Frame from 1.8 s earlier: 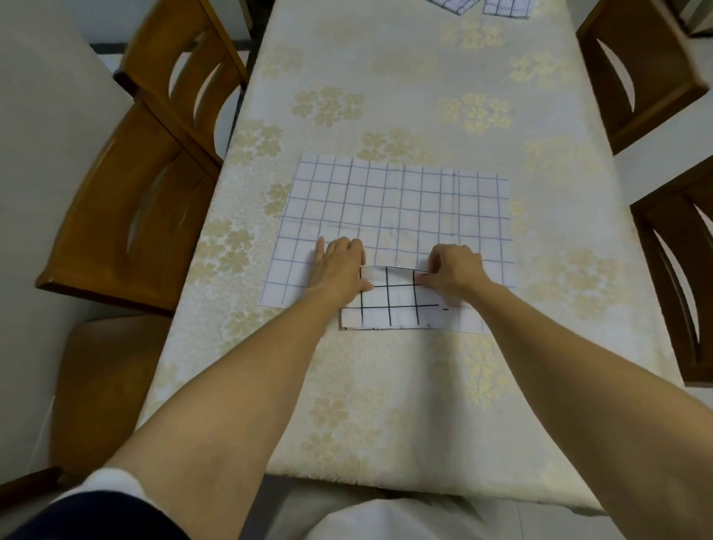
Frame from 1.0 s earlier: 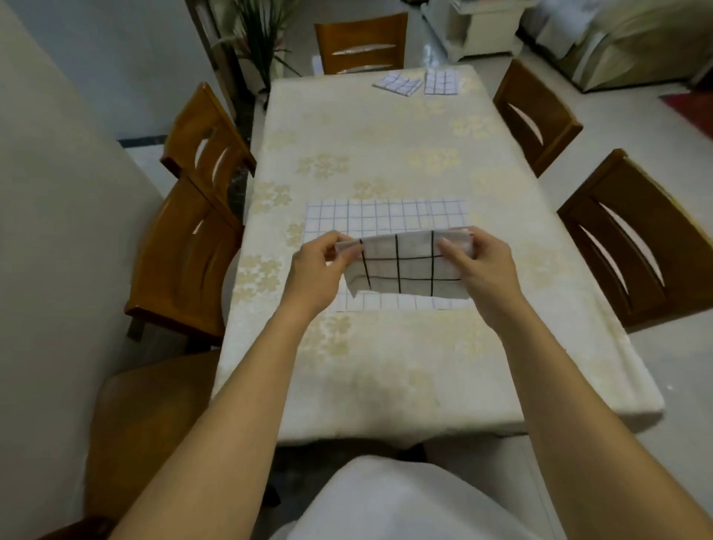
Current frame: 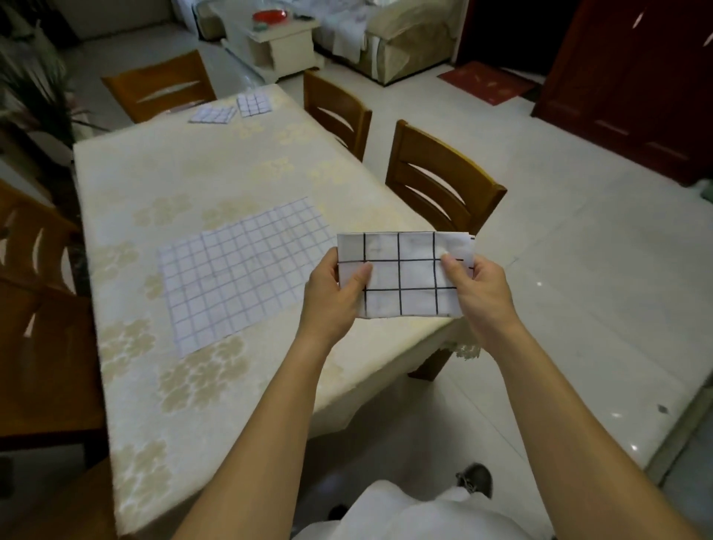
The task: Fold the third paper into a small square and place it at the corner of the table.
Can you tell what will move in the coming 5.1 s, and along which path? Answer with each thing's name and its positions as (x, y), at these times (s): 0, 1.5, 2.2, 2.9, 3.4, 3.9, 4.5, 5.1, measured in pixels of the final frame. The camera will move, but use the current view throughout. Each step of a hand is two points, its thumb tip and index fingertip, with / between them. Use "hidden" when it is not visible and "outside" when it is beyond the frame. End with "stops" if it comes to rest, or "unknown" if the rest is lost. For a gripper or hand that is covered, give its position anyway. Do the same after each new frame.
small folded grid paper: (404, 274) (665, 65) (562, 11) outside outside outside outside outside
left hand: (365, 261)/(359, 245) (632, 53)/(633, 49) (548, 3)/(541, 6) outside outside outside outside outside
right hand: (445, 252)/(437, 257) (699, 59)/(691, 61) (576, 4)/(571, 8) outside outside outside outside outside

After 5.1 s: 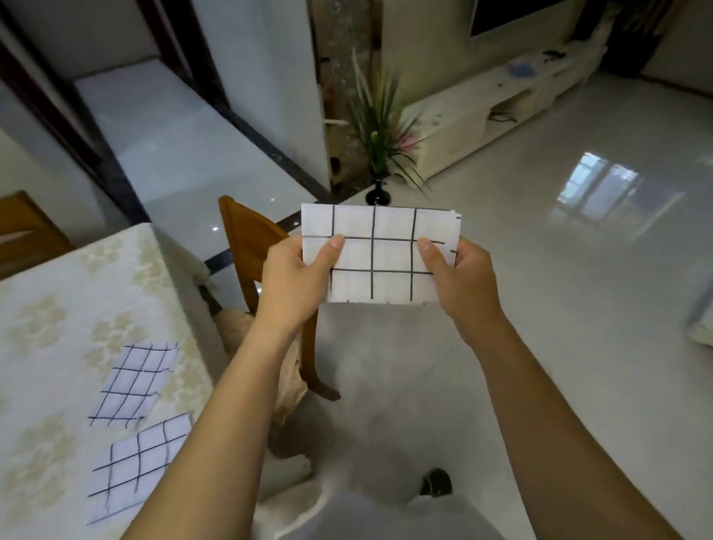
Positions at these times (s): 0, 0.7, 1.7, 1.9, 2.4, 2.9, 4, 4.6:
small folded grid paper: (379, 254) (373, 158) (200, 106) (174, 135) (103, 206) (95, 273) (116, 303) (98, 294)
left hand: (337, 239)/(343, 232) (341, 141)/(345, 142) (178, 102)/(183, 109) (147, 143)/(155, 150) (96, 232)/(99, 243) (92, 313)/(98, 319) (155, 303)/(166, 302) (140, 299)/(133, 322)
right hand: (425, 239)/(422, 238) (399, 135)/(396, 139) (206, 85)/(202, 90) (178, 124)/(169, 124) (103, 193)/(92, 195) (110, 273)/(105, 278) (85, 332)/(80, 344) (116, 322)/(101, 343)

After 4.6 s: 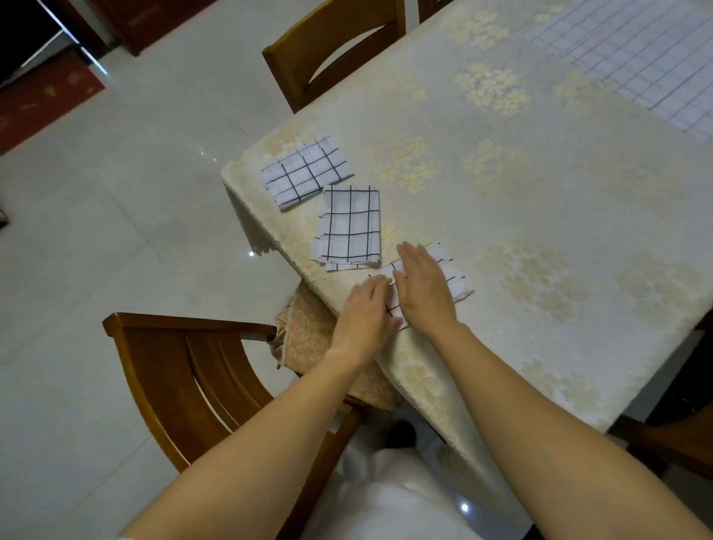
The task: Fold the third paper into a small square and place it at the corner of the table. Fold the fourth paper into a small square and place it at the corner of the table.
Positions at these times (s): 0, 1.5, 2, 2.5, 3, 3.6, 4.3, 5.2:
small folded grid paper: (423, 285) (397, 299) stops
left hand: (402, 317)/(387, 281) outside outside outside outside outside outside outside
right hand: (399, 270)/(403, 247) outside outside outside outside outside outside outside

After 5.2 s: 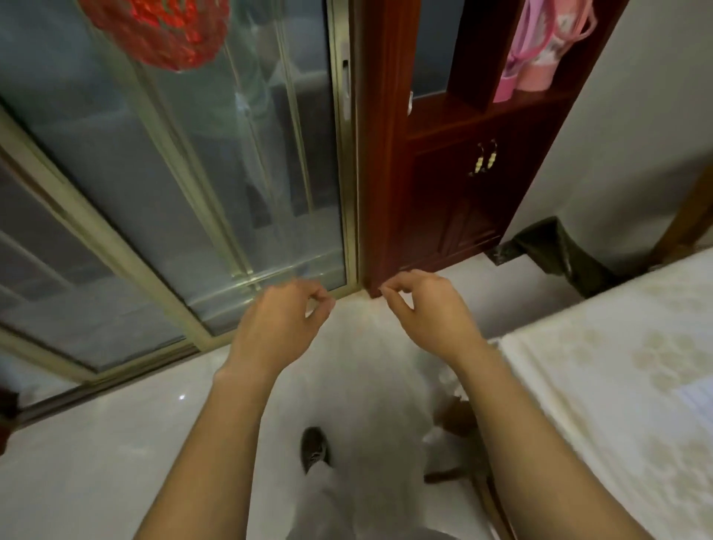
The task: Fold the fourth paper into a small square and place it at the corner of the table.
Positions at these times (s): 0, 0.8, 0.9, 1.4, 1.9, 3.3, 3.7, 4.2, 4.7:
white grid paper sheet: (700, 401) (700, 401) (700, 401) (700, 401) (700, 401) (700, 401) outside outside outside
left hand: (331, 300)/(332, 304) (446, 132)/(440, 135) (459, 120)/(455, 123) (567, 114)/(563, 116) (660, 129)/(659, 133) outside outside outside outside
right hand: (386, 289)/(382, 289) (479, 140)/(478, 147) (491, 129)/(489, 136) (596, 128)/(591, 138) (689, 153)/(682, 163) outside outside outside outside

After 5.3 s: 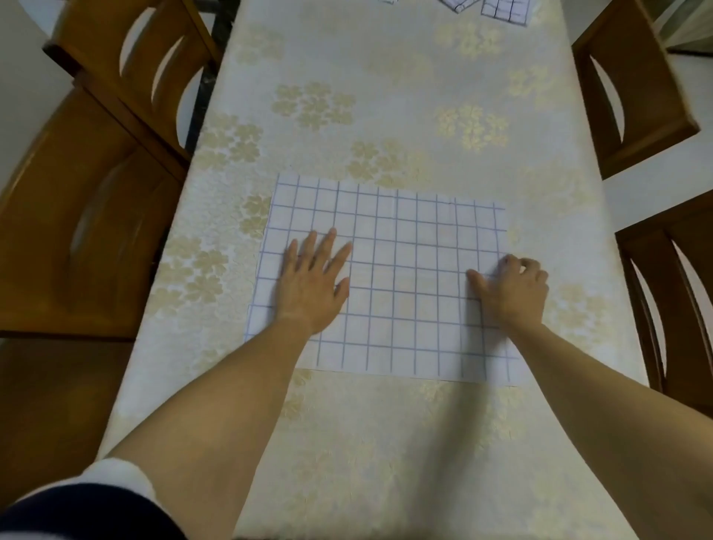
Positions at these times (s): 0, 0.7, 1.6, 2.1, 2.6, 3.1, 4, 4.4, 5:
white grid paper sheet: (385, 274) (392, 276) (323, 285) (327, 274) (328, 268) (323, 270) (326, 272) (362, 340) (433, 336)
left hand: (347, 275)/(341, 238) (354, 282)/(350, 242) (289, 265)/(280, 254) (268, 276)/(264, 263) (284, 284)/(272, 254) (390, 322)/(379, 277) (356, 285)/(395, 264) (386, 282)/(389, 286) (387, 275)/(370, 274)
right hand: (473, 272)/(510, 264) (497, 248)/(498, 267) (288, 238)/(292, 252) (358, 287)/(374, 250) (349, 291)/(364, 256) (387, 247)/(392, 219) (373, 312)/(386, 330) (423, 341)/(432, 333) (475, 260)/(476, 267)

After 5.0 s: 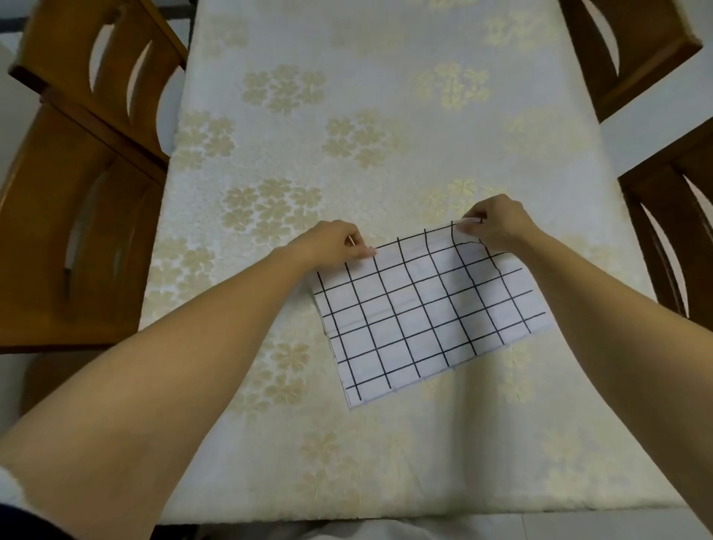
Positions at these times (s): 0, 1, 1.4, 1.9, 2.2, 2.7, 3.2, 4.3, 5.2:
white grid paper sheet: (429, 306) (387, 272) (387, 272) (387, 272) (387, 272) (386, 273) (389, 269) (338, 278) (338, 274)
left hand: (373, 250)/(358, 252) (365, 242)/(356, 211) (337, 245)/(313, 216) (380, 270)/(363, 232) (384, 252)/(361, 213) (382, 248)/(369, 211) (381, 249)/(373, 213) (292, 255)/(285, 234) (368, 294)/(363, 255)
right hand: (465, 222)/(467, 231) (375, 237)/(376, 211) (434, 232)/(456, 200) (409, 267)/(428, 233) (465, 243)/(490, 233) (462, 239)/(492, 259) (468, 218)/(471, 240) (352, 264)/(351, 235) (372, 245)/(372, 218)

